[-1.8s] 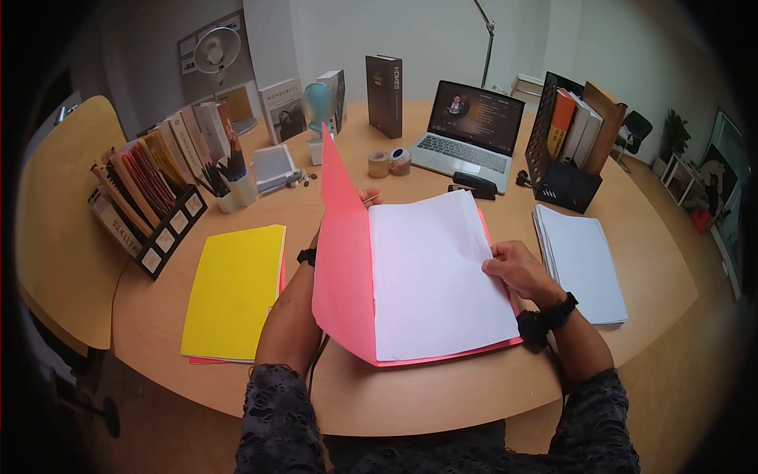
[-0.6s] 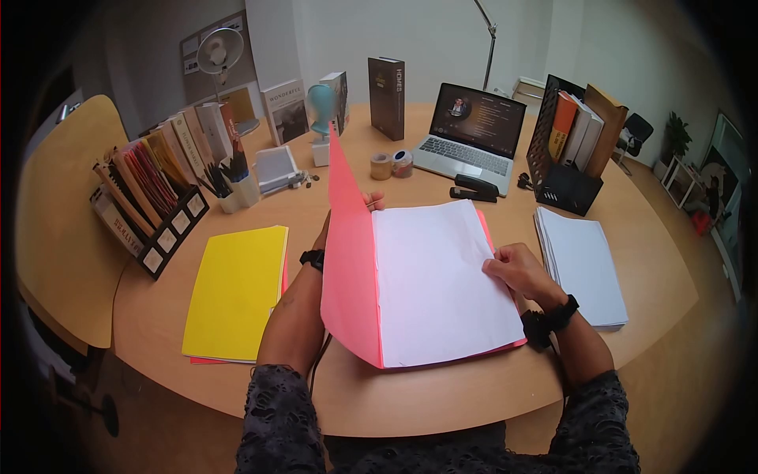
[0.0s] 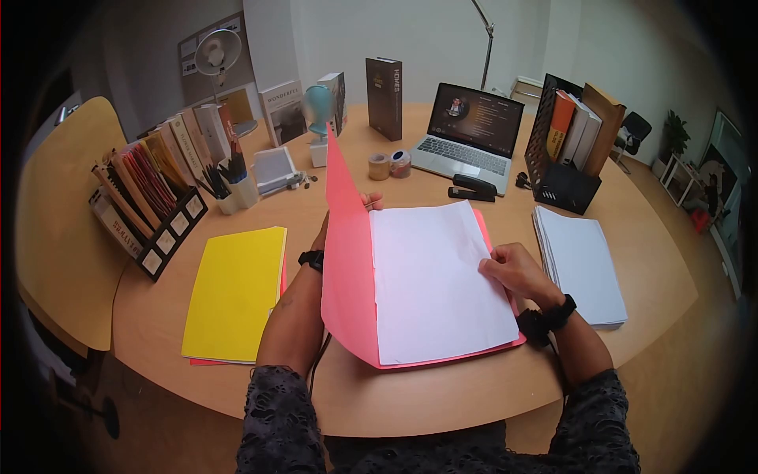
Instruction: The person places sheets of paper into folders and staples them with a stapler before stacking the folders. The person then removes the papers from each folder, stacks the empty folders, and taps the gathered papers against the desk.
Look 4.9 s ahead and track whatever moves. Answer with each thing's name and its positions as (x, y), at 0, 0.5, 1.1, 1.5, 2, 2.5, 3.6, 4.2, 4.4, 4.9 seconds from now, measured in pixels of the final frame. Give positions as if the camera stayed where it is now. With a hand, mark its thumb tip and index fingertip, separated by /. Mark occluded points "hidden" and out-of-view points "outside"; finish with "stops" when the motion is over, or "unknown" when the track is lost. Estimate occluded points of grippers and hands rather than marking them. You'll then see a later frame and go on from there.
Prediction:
red folder: (366, 282) (367, 282) (367, 282) (369, 278) (368, 275) (367, 276) (376, 263) (381, 272) (375, 267) (449, 269)
white paper sheets: (441, 282) (440, 285) (438, 286) (441, 289) (441, 289) (441, 289) (441, 289) (441, 289) (441, 289) (461, 360)
black stapler: (473, 187) (473, 187) (473, 187) (473, 187) (450, 181) (424, 194) (418, 205) (415, 215) (424, 200) (493, 190)
left hand: (364, 198)/(365, 201) (362, 197)/(365, 199) (363, 197)/(365, 200) (362, 195)/(363, 201) (365, 199)/(366, 203) (366, 195)/(366, 202) (366, 193)/(379, 197) (367, 195)/(377, 198) (368, 196)/(379, 198) (375, 204)/(383, 195)
right hand: (483, 264)/(491, 273) (486, 267)/(495, 274) (484, 270)/(494, 275) (486, 202)/(490, 196) (459, 184)/(450, 172) (436, 197)/(424, 190) (430, 209)/(414, 203) (427, 215)/(414, 209) (438, 202)/(427, 196) (501, 186)/(502, 174)

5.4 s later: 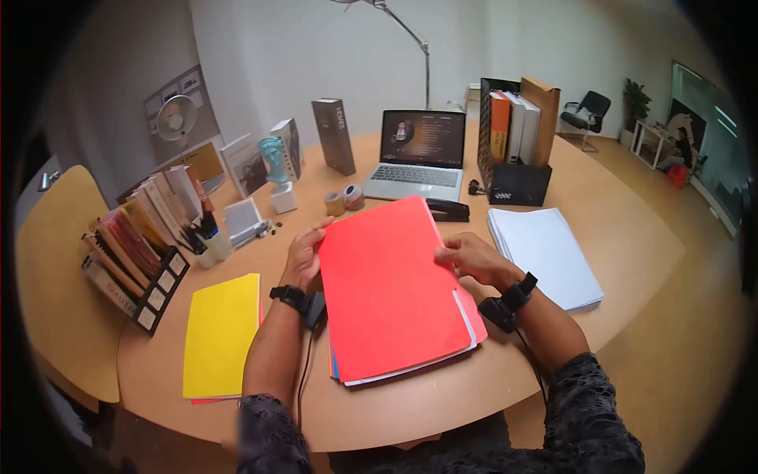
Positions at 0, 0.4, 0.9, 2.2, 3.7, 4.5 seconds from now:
red folder: (393, 290) (388, 286) (215, 328) (208, 334) stops
white paper sheets: (465, 322) (440, 321) (252, 372) hidden hidden hidden
blue folder: hidden (459, 328) (459, 328) (386, 290) (332, 307) (326, 310)
left hand: (324, 229)/(332, 220) (311, 263)/(318, 252) (178, 319)/(184, 307) (335, 245)/(334, 228) (301, 251)/(322, 240) (294, 244)/(317, 239)
right hand: (437, 245)/(436, 257) (436, 236)/(431, 244) (442, 228)/(437, 245) (408, 213)/(391, 213) (518, 268)/(524, 260) (521, 258)/(524, 261)

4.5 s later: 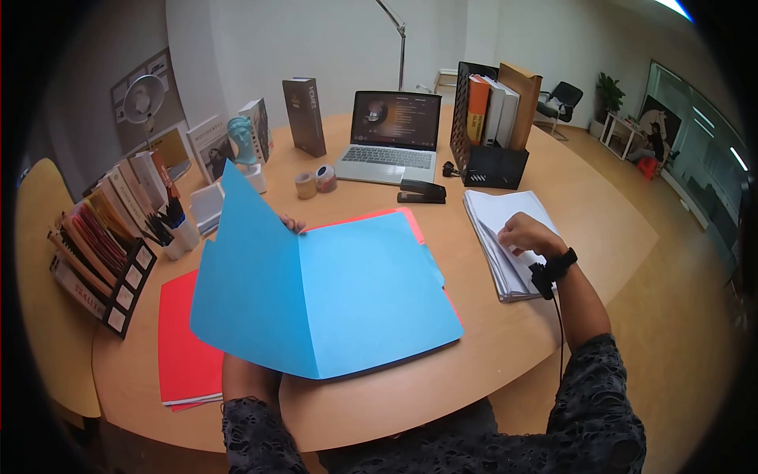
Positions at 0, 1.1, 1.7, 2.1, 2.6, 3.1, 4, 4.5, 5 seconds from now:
white paper sheets: (516, 225) (518, 227) (481, 176) (373, 274) (373, 279) (376, 281) (374, 286) (374, 286) (379, 291)
left hand: (268, 228)/(292, 222) (277, 222)/(301, 215) (284, 225)/(298, 222) (270, 236)/(282, 235) (291, 211)/(299, 213) (290, 218)/(296, 219) (289, 217)/(302, 217) (289, 217)/(298, 220) (287, 218)/(296, 221)
right hand: (503, 240)/(504, 243) (493, 258)/(506, 253) (497, 166)/(496, 125) (422, 258)/(413, 249) (419, 264)/(420, 266) (423, 259)/(425, 260) (419, 263)/(419, 261) (421, 262)/(421, 261) (430, 230)/(437, 224)

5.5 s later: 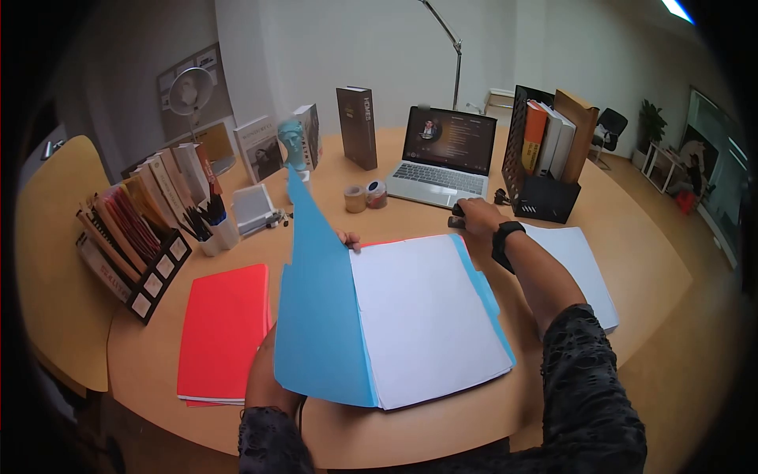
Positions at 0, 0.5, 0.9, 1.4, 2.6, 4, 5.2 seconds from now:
black stapler: (458, 217) (398, 229) (394, 240) (393, 248) (481, 220) stops
blue folder: (349, 324) (350, 327) (353, 326) (357, 326) (431, 308) (229, 328) (225, 333)
white paper sheets: (426, 320) (426, 320) (426, 320) (426, 320) (453, 390) (230, 397) hidden
red folder: (381, 242) (381, 242) (381, 242) (381, 242) (381, 242) (381, 242) (417, 299)
left hand: (338, 237)/(346, 239) (338, 239)/(345, 243) (342, 234)/(355, 240) (345, 235)/(355, 241) (354, 240)/(358, 232) (185, 321)/(190, 316) (371, 255)/(359, 225)
right hand: (469, 216)/(458, 203) (410, 233)/(395, 224) (407, 240)/(390, 236) (408, 246)/(395, 248) (483, 243)/(481, 255) (481, 242)/(475, 249) (456, 247)/(441, 238)

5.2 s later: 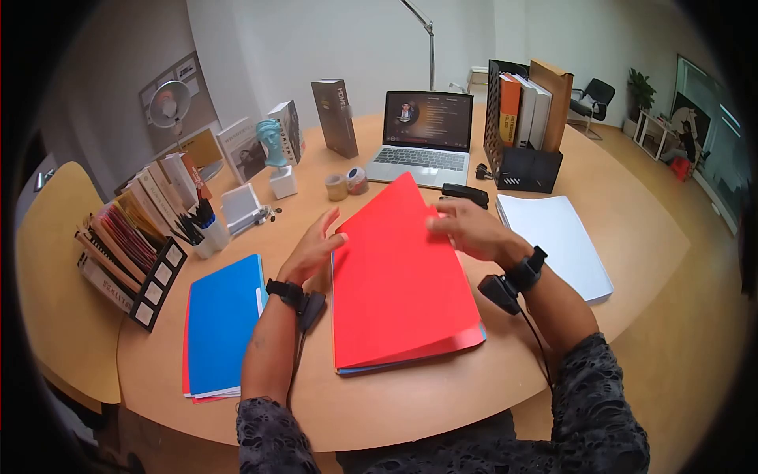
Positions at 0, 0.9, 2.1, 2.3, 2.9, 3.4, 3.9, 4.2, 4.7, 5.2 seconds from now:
red folder: (399, 278) (335, 295) (339, 302) (341, 300) (344, 302) stops
white paper sheets: hidden (551, 238) (556, 201) (483, 178) (401, 277) (400, 290) (397, 294) (398, 295) (408, 299) (408, 299)
left hand: (349, 239)/(338, 212) (273, 309)/(285, 303) (309, 227)/(326, 223) (305, 226)/(321, 220) (298, 232)/(314, 229) (311, 225)/(326, 222) stops
right hand: (425, 222)/(412, 215) (514, 254)/(530, 240) (560, 183)/(558, 185) (521, 167)/(514, 160) (446, 257)/(450, 261) (445, 267)/(451, 270) (447, 274)/(453, 276) (452, 274)/(458, 280) (467, 241)/(473, 245) (464, 191)/(459, 179)

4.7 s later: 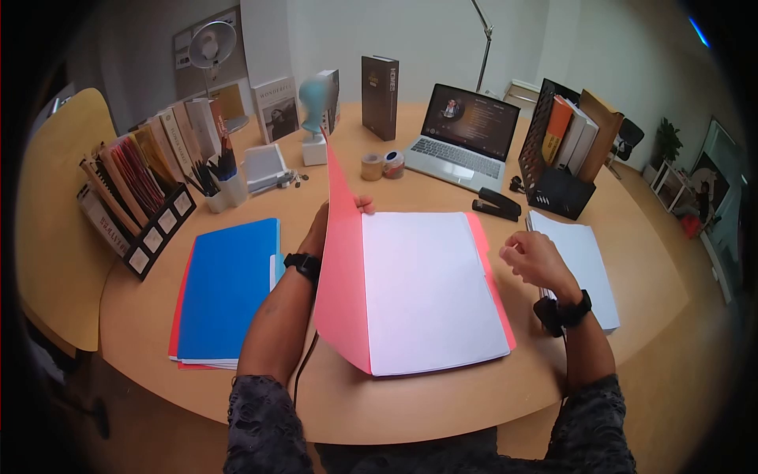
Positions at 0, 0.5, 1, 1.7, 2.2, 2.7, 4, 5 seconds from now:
black stapler: (497, 205) (490, 202) (417, 198) (410, 212) (408, 219) (466, 197) (502, 205) (502, 205)
red folder: (356, 290) (362, 288) (363, 289) (375, 270) (383, 277) (396, 278) (318, 266) (232, 298)
white paper sheets: (430, 293) (430, 293) (430, 293) (430, 293) (430, 293) (430, 293) (380, 202) hidden
left hand: (350, 199)/(366, 201) (351, 199)/(368, 202) (355, 197)/(370, 199) (359, 200)/(367, 204) (367, 202)/(371, 206) (359, 200)/(367, 201) (253, 239)/(266, 225) (367, 226)/(362, 203)
right hand: (506, 250)/(510, 255) (501, 199)/(498, 187) (438, 198)/(431, 191) (420, 216)/(405, 210) (420, 222)/(409, 216) (478, 200)/(471, 194) (496, 228)/(487, 236) (498, 226)/(493, 225)

